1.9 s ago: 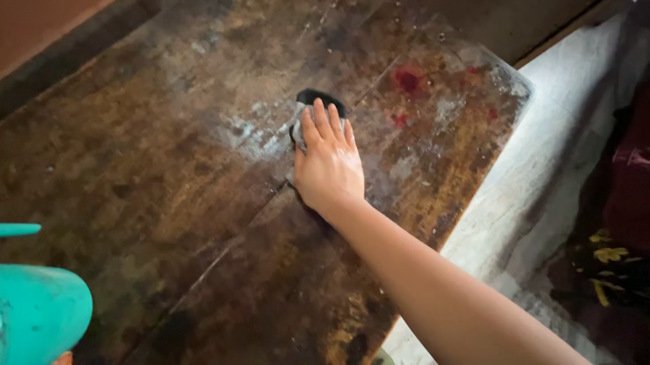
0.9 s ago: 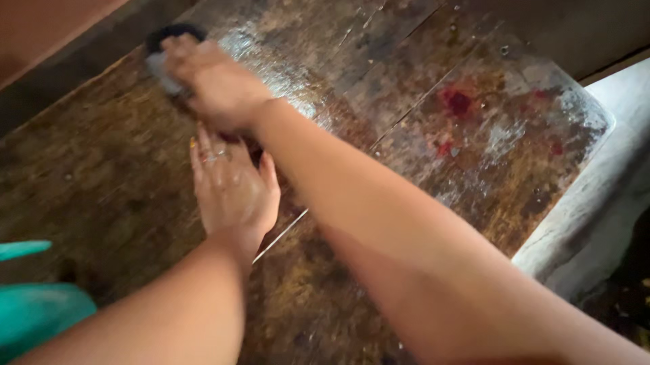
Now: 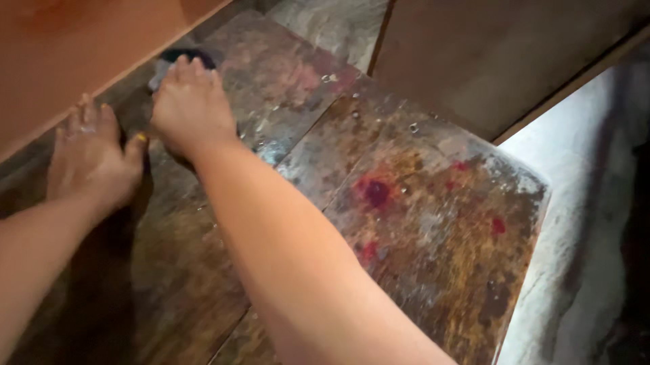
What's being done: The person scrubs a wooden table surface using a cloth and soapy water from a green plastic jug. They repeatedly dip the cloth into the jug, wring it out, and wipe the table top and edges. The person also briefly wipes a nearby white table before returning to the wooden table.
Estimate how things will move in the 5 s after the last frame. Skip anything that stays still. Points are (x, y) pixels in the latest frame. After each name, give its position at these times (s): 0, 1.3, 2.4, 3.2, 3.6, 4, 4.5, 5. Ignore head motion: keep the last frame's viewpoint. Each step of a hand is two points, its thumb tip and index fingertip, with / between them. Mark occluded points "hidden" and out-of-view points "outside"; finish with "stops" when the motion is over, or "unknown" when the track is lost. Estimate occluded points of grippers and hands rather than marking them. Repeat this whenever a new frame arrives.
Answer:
grey and black cloth: (183, 71) (495, 174) (378, 139) (146, 217) outside outside outside outside
left hand: (134, 133)/(98, 97) (261, 104)/(208, 66) (249, 127)/(221, 89) (108, 337)/(51, 312) outside outside outside outside
right hand: (160, 95)/(175, 66) (477, 172)/(515, 145) (371, 169)/(374, 123) (162, 273)/(137, 220) outside outside outside outside

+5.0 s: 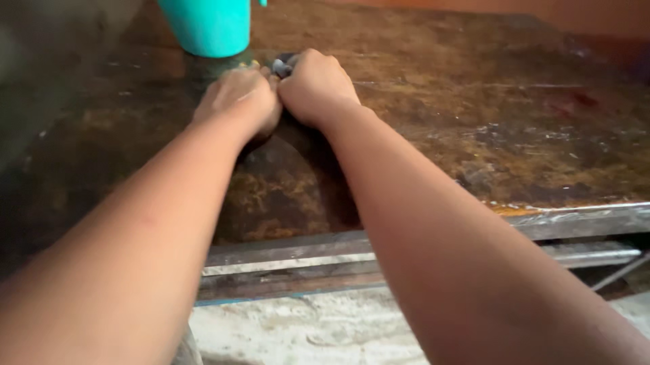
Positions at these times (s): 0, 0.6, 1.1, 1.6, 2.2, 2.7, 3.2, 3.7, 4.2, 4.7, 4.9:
grey and black cloth: (287, 67) (280, 66) (284, 79) (280, 93) (277, 104) (278, 106) (278, 102) (280, 89) (295, 60) (289, 46) (292, 41)
left hand: (265, 73)/(262, 77) (264, 76)/(257, 69) (263, 113)/(256, 81) (258, 123)/(254, 101) (259, 128)/(250, 115) (253, 134)/(250, 120) (252, 128)/(250, 117) (259, 105)/(259, 97) (266, 83)/(271, 58) (266, 63)/(271, 41) (270, 60)/(273, 43)
right hand: (286, 77)/(292, 73) (282, 79)/(290, 84) (278, 86)/(292, 92) (278, 107)/(295, 99) (277, 116)/(292, 109) (279, 116)/(289, 106) (275, 112)/(298, 102) (278, 105)/(290, 106) (276, 77)/(284, 56) (274, 67)/(281, 44) (276, 66)/(283, 41)

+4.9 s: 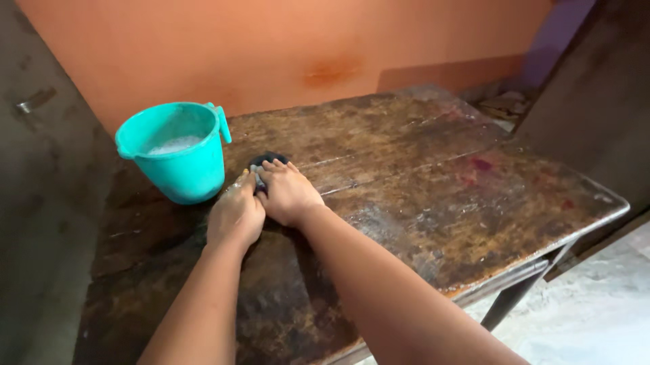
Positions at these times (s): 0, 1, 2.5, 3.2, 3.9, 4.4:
grey and black cloth: (267, 170) (283, 286) outside outside outside outside
left hand: (254, 194)/(251, 174) (264, 304)/(246, 282) outside outside/(266, 358) outside/(258, 330) (227, 331)/(224, 303)
right hand: (259, 196)/(258, 169) (275, 303)/(285, 280) outside outside outside outside

